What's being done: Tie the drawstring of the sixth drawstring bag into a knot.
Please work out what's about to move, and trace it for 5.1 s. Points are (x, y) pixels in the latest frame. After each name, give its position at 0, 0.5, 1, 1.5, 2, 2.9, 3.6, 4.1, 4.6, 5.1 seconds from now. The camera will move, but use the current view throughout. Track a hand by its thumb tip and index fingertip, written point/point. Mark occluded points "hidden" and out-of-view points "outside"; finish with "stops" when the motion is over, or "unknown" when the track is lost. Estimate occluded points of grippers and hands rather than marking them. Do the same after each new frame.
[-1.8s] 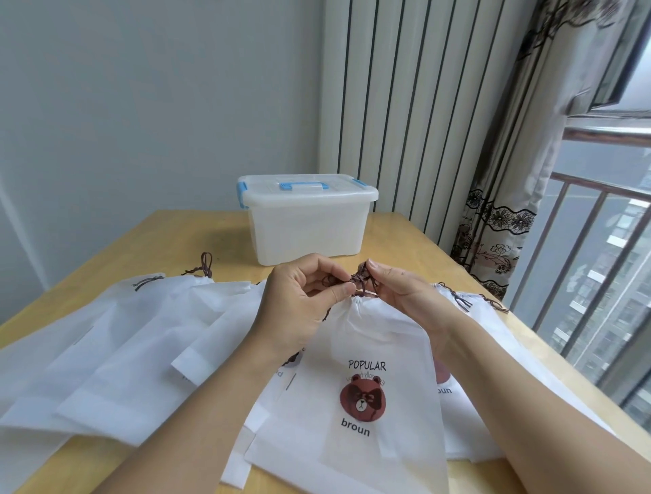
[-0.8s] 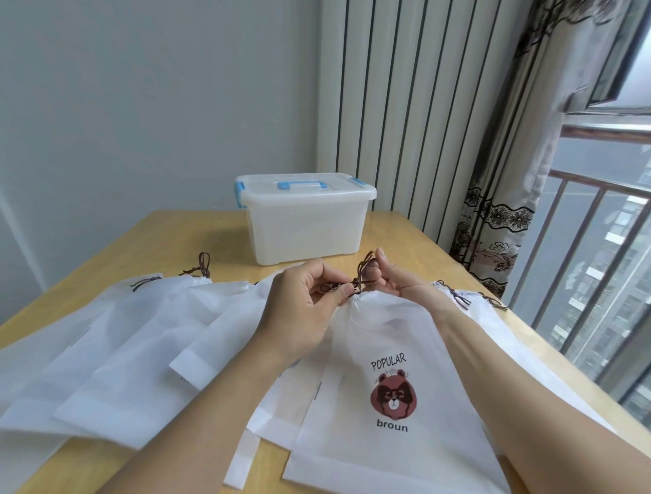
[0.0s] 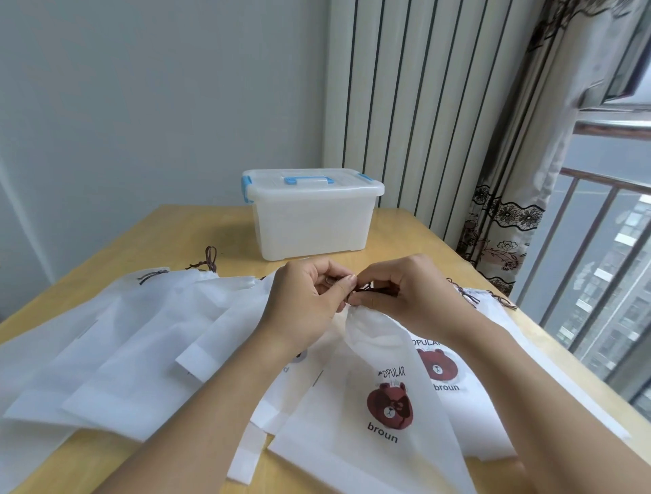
white drawstring bag with brown bear print: (384, 401) (367, 372) (352, 380) (355, 378) (362, 364) (373, 369) (374, 370) (364, 378) (367, 379) (373, 377)
left hand: (350, 277)/(355, 283) (350, 272)/(355, 267) (360, 279)/(361, 270) (361, 280)/(365, 279) (359, 265)/(364, 268) (349, 266)/(353, 275) (337, 262)/(334, 262) (362, 279)/(367, 250) (360, 274)/(360, 276) (350, 271)/(353, 287)
right hand: (354, 295)/(355, 294) (363, 256)/(352, 270) (361, 264)/(360, 285) (360, 262)/(367, 283) (372, 254)/(377, 267) (374, 247)/(368, 269) (371, 251)/(366, 274) (361, 263)/(360, 286) (362, 269)/(364, 287) (360, 273)/(363, 279)

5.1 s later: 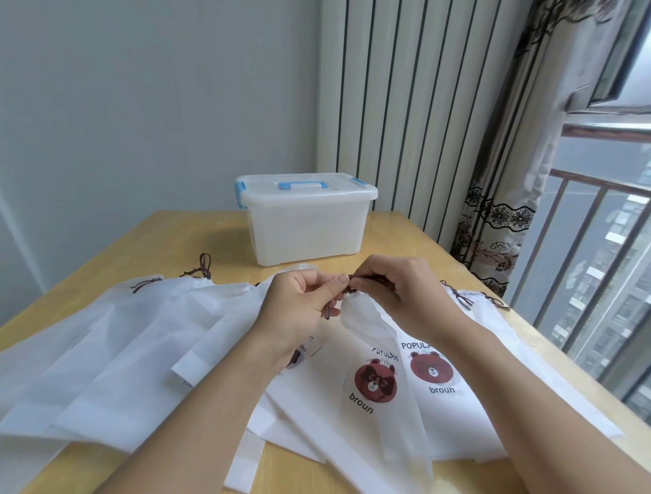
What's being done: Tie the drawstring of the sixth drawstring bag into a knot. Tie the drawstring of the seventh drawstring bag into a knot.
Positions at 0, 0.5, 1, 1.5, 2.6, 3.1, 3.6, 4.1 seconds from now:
white drawstring bag with brown bear print: (369, 381) (375, 377) (382, 377) (360, 391) (367, 384) (373, 375) (324, 363) (292, 361)
left hand: (345, 276)/(348, 291) (345, 271)/(346, 278) (342, 276)/(359, 287) (349, 285)/(340, 272) (328, 268)/(332, 270) (315, 270)/(322, 273) (329, 295)/(335, 266) (344, 327)/(372, 312)
right hand: (355, 277)/(357, 283) (352, 280)/(336, 266) (353, 278)/(348, 279) (352, 264)/(348, 279) (353, 265)/(346, 283) (374, 257)/(373, 274) (376, 274)/(371, 270) (415, 274)/(413, 270)

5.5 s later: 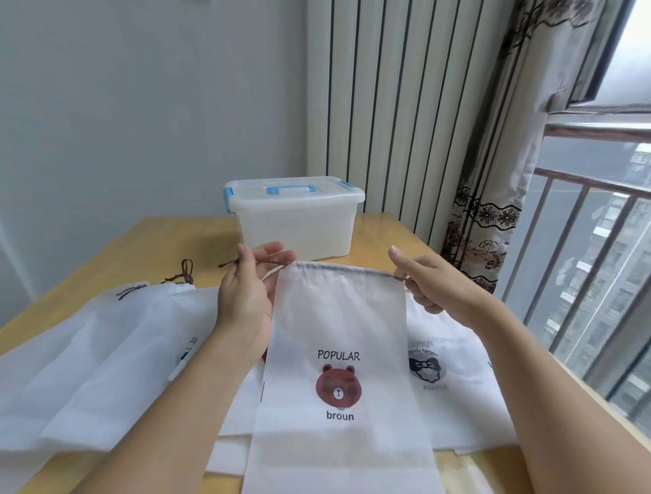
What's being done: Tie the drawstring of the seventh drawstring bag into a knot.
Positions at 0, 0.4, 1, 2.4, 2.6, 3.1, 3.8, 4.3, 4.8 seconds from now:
white drawstring bag with brown bear print: (339, 382) (365, 370) (360, 360) (360, 361) (362, 362) (372, 361) (362, 360) (364, 356) (352, 349)
left hand: (241, 245)/(280, 249) (224, 244)/(236, 273) (306, 264)/(311, 271) (330, 271)/(341, 285) (334, 279)/(347, 289) (334, 280)/(353, 269) (303, 245)/(332, 246) (267, 233)/(289, 256) (324, 291)/(305, 280)
right hand: (388, 250)/(407, 284) (423, 220)/(432, 245) (350, 281)/(345, 274) (340, 274)/(331, 257) (348, 268)/(339, 260) (362, 256)/(353, 233) (351, 250)/(333, 293) (395, 223)/(389, 239) (345, 293)/(356, 292)

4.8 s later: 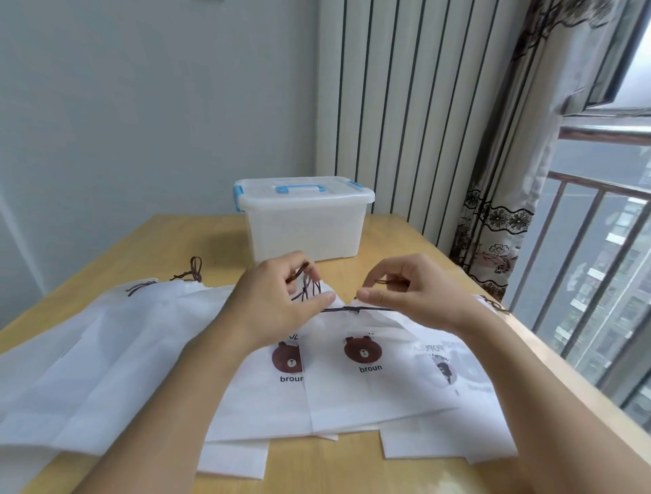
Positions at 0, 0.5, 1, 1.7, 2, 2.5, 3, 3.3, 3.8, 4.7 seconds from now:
white drawstring bag with brown bear print: (363, 351) (368, 350) (347, 374) (364, 409) (360, 409) (361, 404) (374, 414) (376, 388) (367, 389) (360, 372)
left hand: (335, 292)/(315, 281) (337, 327)/(319, 318) (339, 255)/(340, 291) (345, 280)/(359, 304) (346, 278)/(363, 285) (345, 280)/(356, 283) (348, 289)/(357, 301) (322, 260)/(345, 280) (323, 261)/(349, 280) (329, 273)/(324, 261)
right hand: (355, 294)/(366, 293) (369, 322)/(369, 318) (369, 295)/(378, 309) (351, 283)/(349, 285) (361, 262)/(366, 273) (363, 276)/(369, 271) (352, 282)/(341, 280) (353, 268)/(353, 274) (345, 280)/(352, 288) (347, 287)/(352, 289)

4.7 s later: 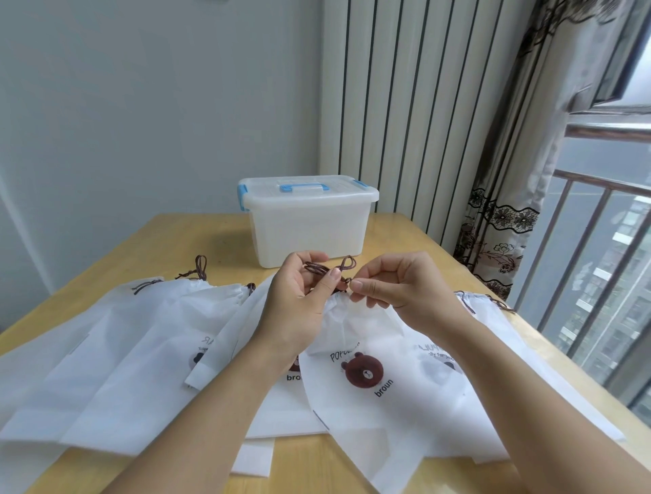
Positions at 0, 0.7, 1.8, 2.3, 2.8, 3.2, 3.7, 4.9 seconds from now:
white drawstring bag with brown bear print: (365, 371) (369, 379) (359, 401) (358, 400) (362, 394) (355, 391) (364, 397) (349, 399)
left hand: (334, 271)/(329, 259) (347, 279)/(350, 269) (348, 282)/(354, 282) (344, 279)/(349, 278) (344, 278)/(350, 272) (345, 284)/(351, 279) (355, 295)/(359, 284) (346, 285)/(348, 275)
right hand: (352, 286)/(357, 287) (348, 291)/(361, 289) (357, 302)/(346, 284) (356, 286)/(346, 291) (345, 291)/(344, 277) (347, 295)/(358, 298) (348, 298)/(348, 303) (348, 295)/(346, 288)

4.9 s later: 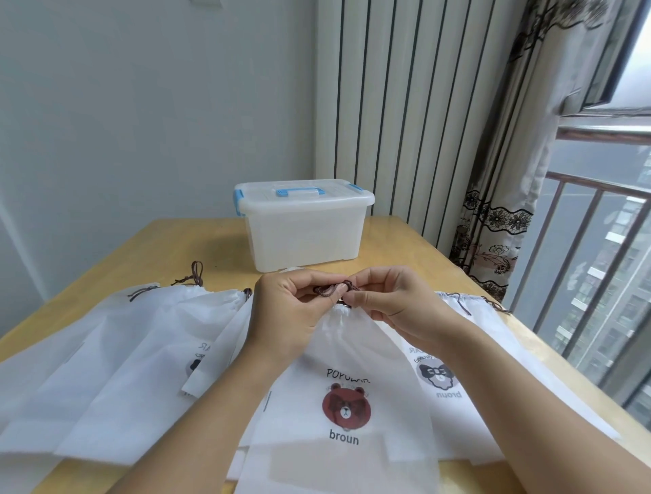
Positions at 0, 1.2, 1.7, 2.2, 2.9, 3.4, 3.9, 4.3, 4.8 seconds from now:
white drawstring bag with brown bear print: (347, 403) (359, 400) (356, 399) (358, 400) (356, 400) (356, 401) (361, 400) (360, 400) (366, 410)
right hand: (344, 300)/(343, 293) (357, 286)/(347, 271) (351, 296)/(342, 273) (359, 289)/(340, 270) (360, 290)/(350, 281) (358, 284)/(346, 278) (360, 285)/(347, 266) (341, 303)/(345, 312) (344, 304)/(342, 307)

